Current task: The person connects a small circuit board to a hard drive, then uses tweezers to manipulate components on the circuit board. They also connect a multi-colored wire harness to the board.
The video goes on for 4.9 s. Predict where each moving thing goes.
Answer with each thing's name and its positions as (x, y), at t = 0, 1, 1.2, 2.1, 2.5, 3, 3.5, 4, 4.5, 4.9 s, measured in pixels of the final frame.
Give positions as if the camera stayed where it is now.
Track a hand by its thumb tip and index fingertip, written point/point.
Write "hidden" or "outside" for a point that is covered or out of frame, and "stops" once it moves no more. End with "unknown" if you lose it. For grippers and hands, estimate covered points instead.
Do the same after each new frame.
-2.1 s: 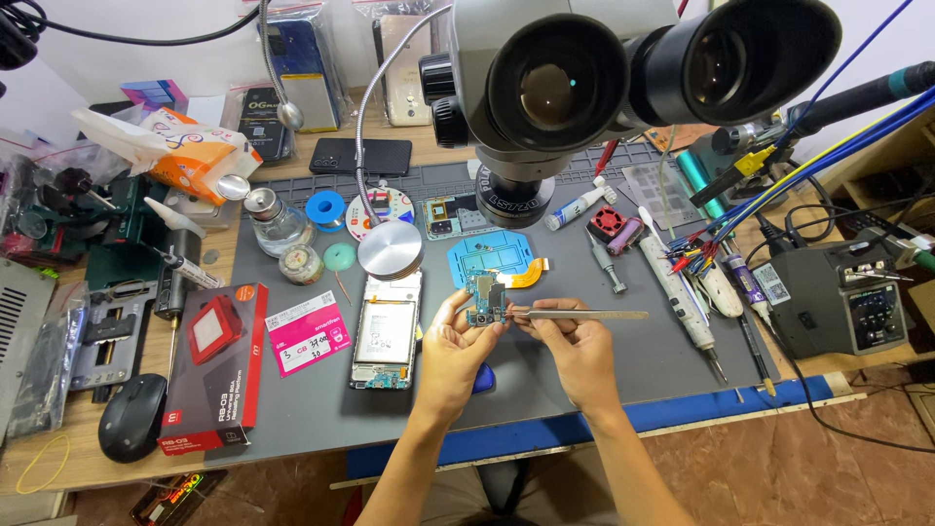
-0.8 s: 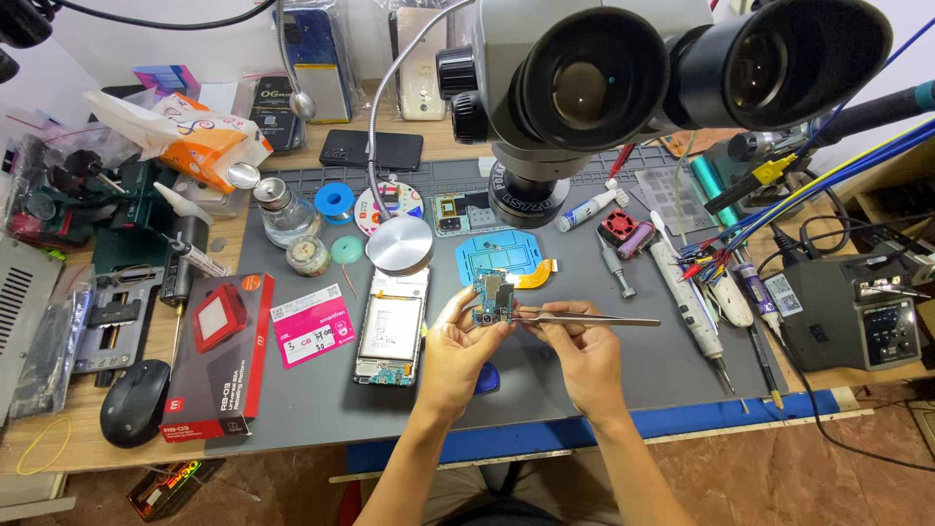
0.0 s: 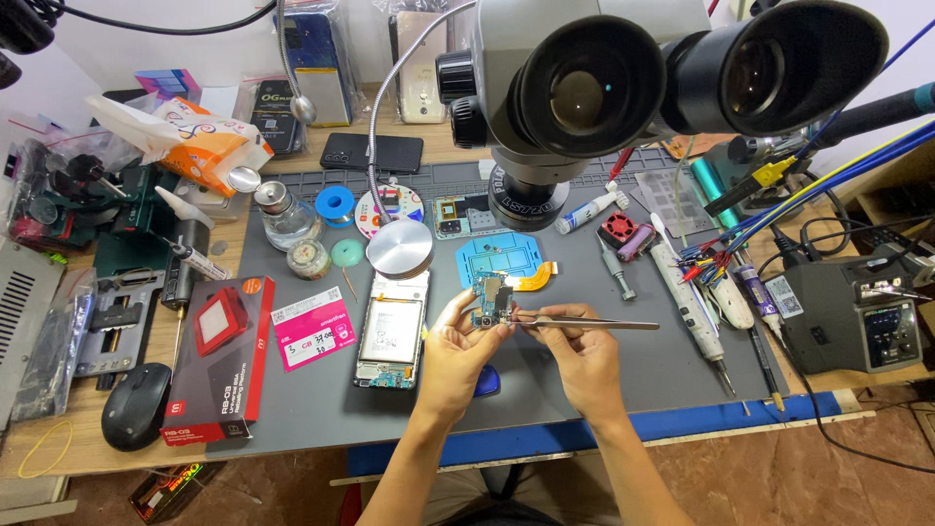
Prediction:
small blue-green circuit board: (492, 301) (496, 303) (496, 302) (494, 303) (492, 303) (491, 300) (498, 300) (520, 261) (527, 248) (528, 250)
long metal tweezers: (589, 323) (580, 313) (581, 314) (579, 315) (579, 316) (583, 317) (592, 322) (606, 291) stops
left hand: (509, 329)/(484, 287) (507, 332)/(489, 297) (509, 331)/(492, 297) (506, 334)/(492, 300) (503, 333)/(489, 300) (508, 331)/(480, 288) (509, 332)/(481, 275) (513, 294)/(500, 246) (501, 261)/(498, 231) (501, 264)/(500, 235)
right hand: (537, 320)/(537, 314) (538, 318)/(539, 307) (539, 317)/(539, 306) (540, 319)/(540, 309) (534, 321)/(533, 310) (536, 318)/(536, 306) (544, 320)/(544, 308) (553, 269)/(551, 236) (548, 259)/(561, 234) (552, 263)/(568, 233)

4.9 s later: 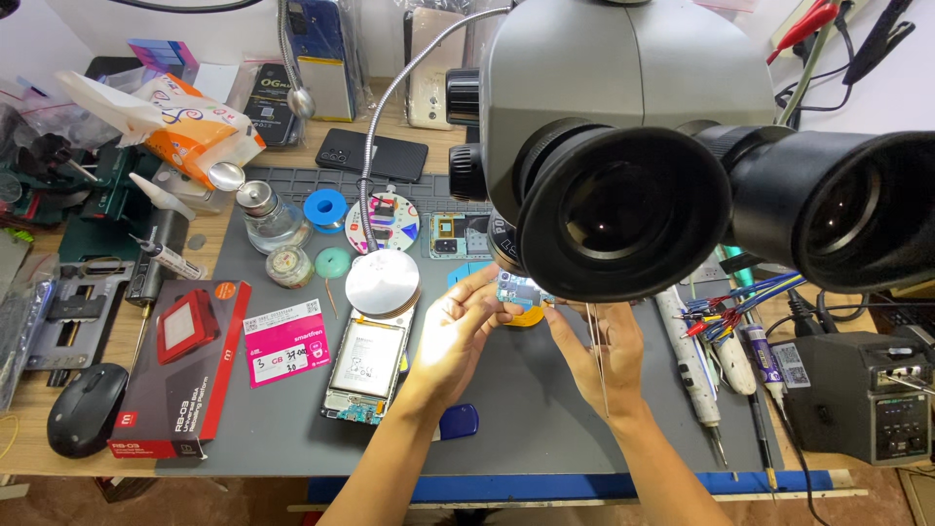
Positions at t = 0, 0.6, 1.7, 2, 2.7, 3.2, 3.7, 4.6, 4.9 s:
small blue-green circuit board: (523, 291) (513, 318) (498, 324) stops
long metal tweezers: (599, 355) (604, 380) (563, 387) (557, 388) (562, 394) (561, 392) (560, 408) (558, 402) (570, 398)
left hand: (493, 301)/(496, 268) (490, 319)/(487, 296) (476, 330)/(487, 298) stops
right hand: (547, 311)/(568, 282) (569, 334)/(562, 308) (519, 378)/(519, 353) (519, 378)/(516, 353) (520, 380)/(517, 358) (520, 381)/(516, 358) (518, 380)/(514, 366) (519, 374)/(515, 357) (533, 366)/(532, 351)

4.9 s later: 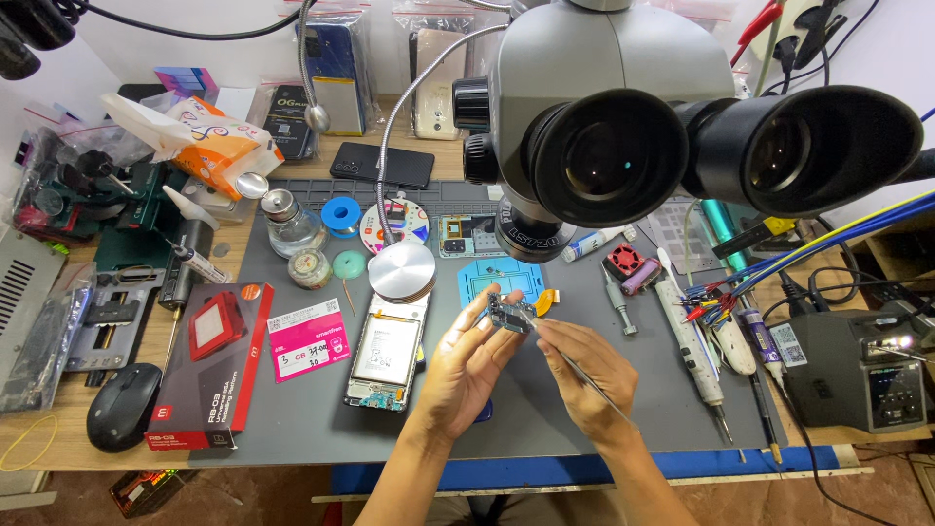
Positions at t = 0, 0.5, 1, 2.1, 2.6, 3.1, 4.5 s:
small blue-green circuit board: (510, 314) (501, 300) (502, 303) (503, 305) (502, 304) (503, 304) (551, 274)
long metal tweezers: (579, 371) (606, 388) (601, 334) (599, 324) stops
left hand: (490, 322)/(497, 286) (478, 323)/(478, 279) (477, 323)/(483, 281) (475, 319)/(480, 282) (471, 316)/(481, 282) (473, 316)/(481, 282) (496, 291)/(477, 250)
right hand: (543, 345)/(541, 330) (576, 363)/(572, 345) (619, 352)/(624, 343) (569, 346)/(567, 348) (566, 346)/(564, 348) (566, 346)/(564, 347) (559, 297)/(573, 265)

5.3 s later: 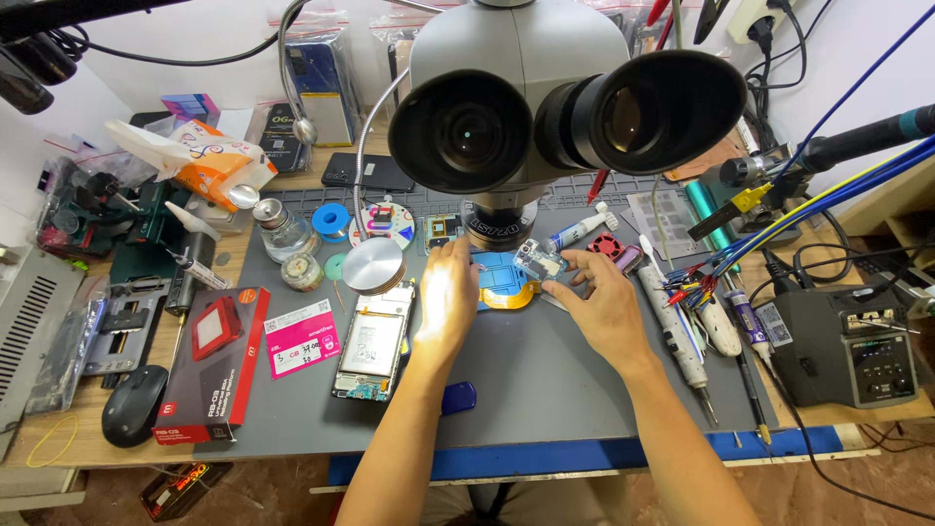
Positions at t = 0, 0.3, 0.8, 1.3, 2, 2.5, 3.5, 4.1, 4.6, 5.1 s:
small blue-green circuit board: (538, 262) (540, 261) (534, 266) (529, 270) (510, 274) stops
left hand: (473, 269)/(466, 245) (465, 267)/(462, 239) (485, 269)/(474, 259) (485, 270)/(476, 264) (478, 266)/(471, 257) (487, 285)/(477, 272) (484, 290)/(481, 275) stops
right hand: (547, 287)/(565, 259) (547, 287)/(566, 260) (544, 292)/(562, 261) (532, 294)/(550, 267) (518, 296)/(533, 267) stops

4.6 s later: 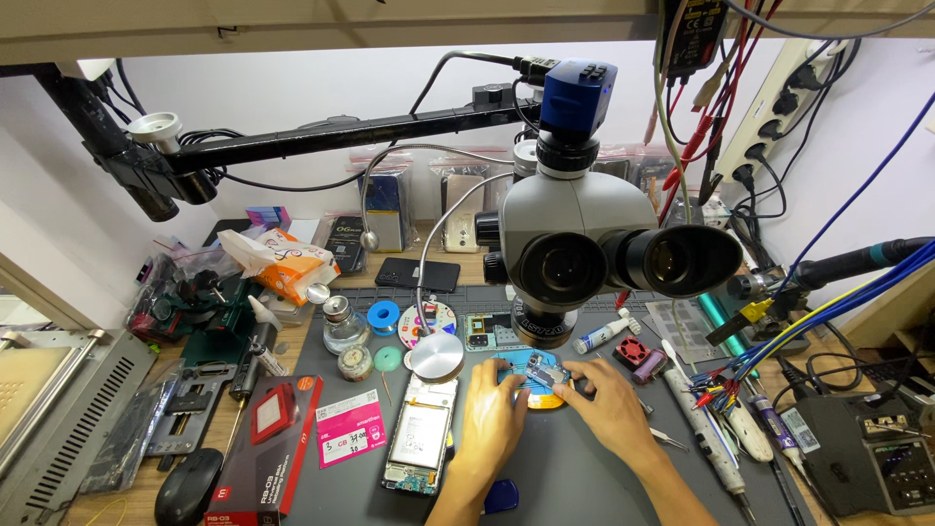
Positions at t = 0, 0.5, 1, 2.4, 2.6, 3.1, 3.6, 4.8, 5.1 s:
small blue-green circuit board: (546, 371) (546, 371) (546, 371) (545, 373) (545, 373) (548, 374) (580, 448) (578, 460) (578, 464)
blue and yellow wire harness: (808, 321) (808, 321) (808, 321) (808, 321) (808, 321) (808, 321) (808, 321) (859, 351) (844, 363)
left hand: (527, 388)/(521, 376) (527, 390)/(522, 375) (528, 390)/(522, 375) (528, 391)/(523, 375) (528, 391)/(523, 376) (529, 391)/(524, 376) (527, 377)/(533, 368) (655, 451)/(669, 430) (677, 467)/(688, 453)
right hand: (557, 388)/(563, 365) (557, 387)/(562, 365) (557, 387)/(562, 365) (557, 388)/(562, 366) (557, 388)/(563, 367) (558, 388)/(563, 367) (599, 452)/(593, 423) (743, 438)/(721, 399) (711, 455)/(698, 424)

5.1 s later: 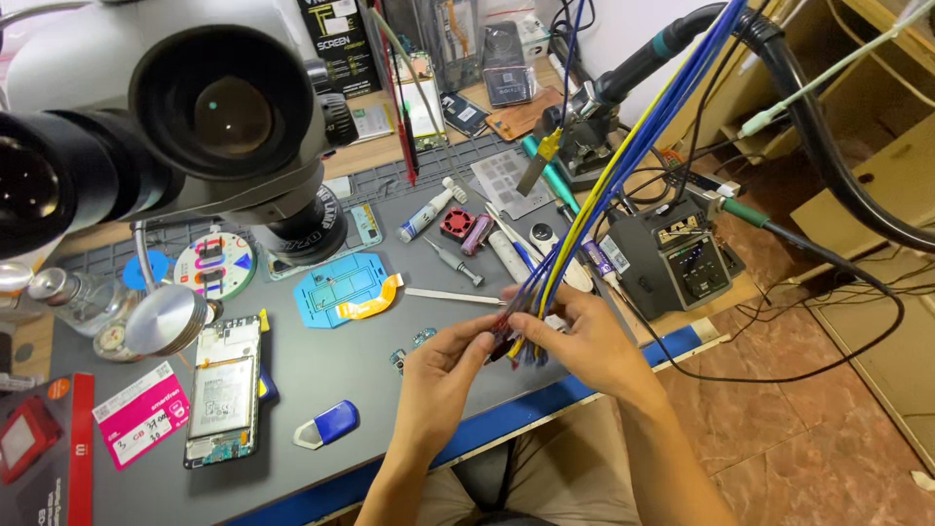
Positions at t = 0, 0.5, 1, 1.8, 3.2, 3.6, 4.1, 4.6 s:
blue and yellow wire harness: (608, 187) (630, 192) (628, 189) (632, 186) (605, 202) (598, 207) (591, 215) (580, 221)
left hand: (487, 339)/(500, 319) (506, 335)/(506, 307) (522, 344)/(510, 307) (522, 327)/(523, 308) (505, 315)/(501, 302) (498, 306)/(502, 296) (493, 326)/(491, 304) (197, 372)/(195, 370)
right hand: (514, 317)/(506, 287) (538, 301)/(532, 291) (538, 295)/(529, 286) (533, 302)/(529, 292) (518, 299)/(523, 274) (562, 279)/(584, 243) (514, 312)/(500, 296) (510, 296)/(499, 285)

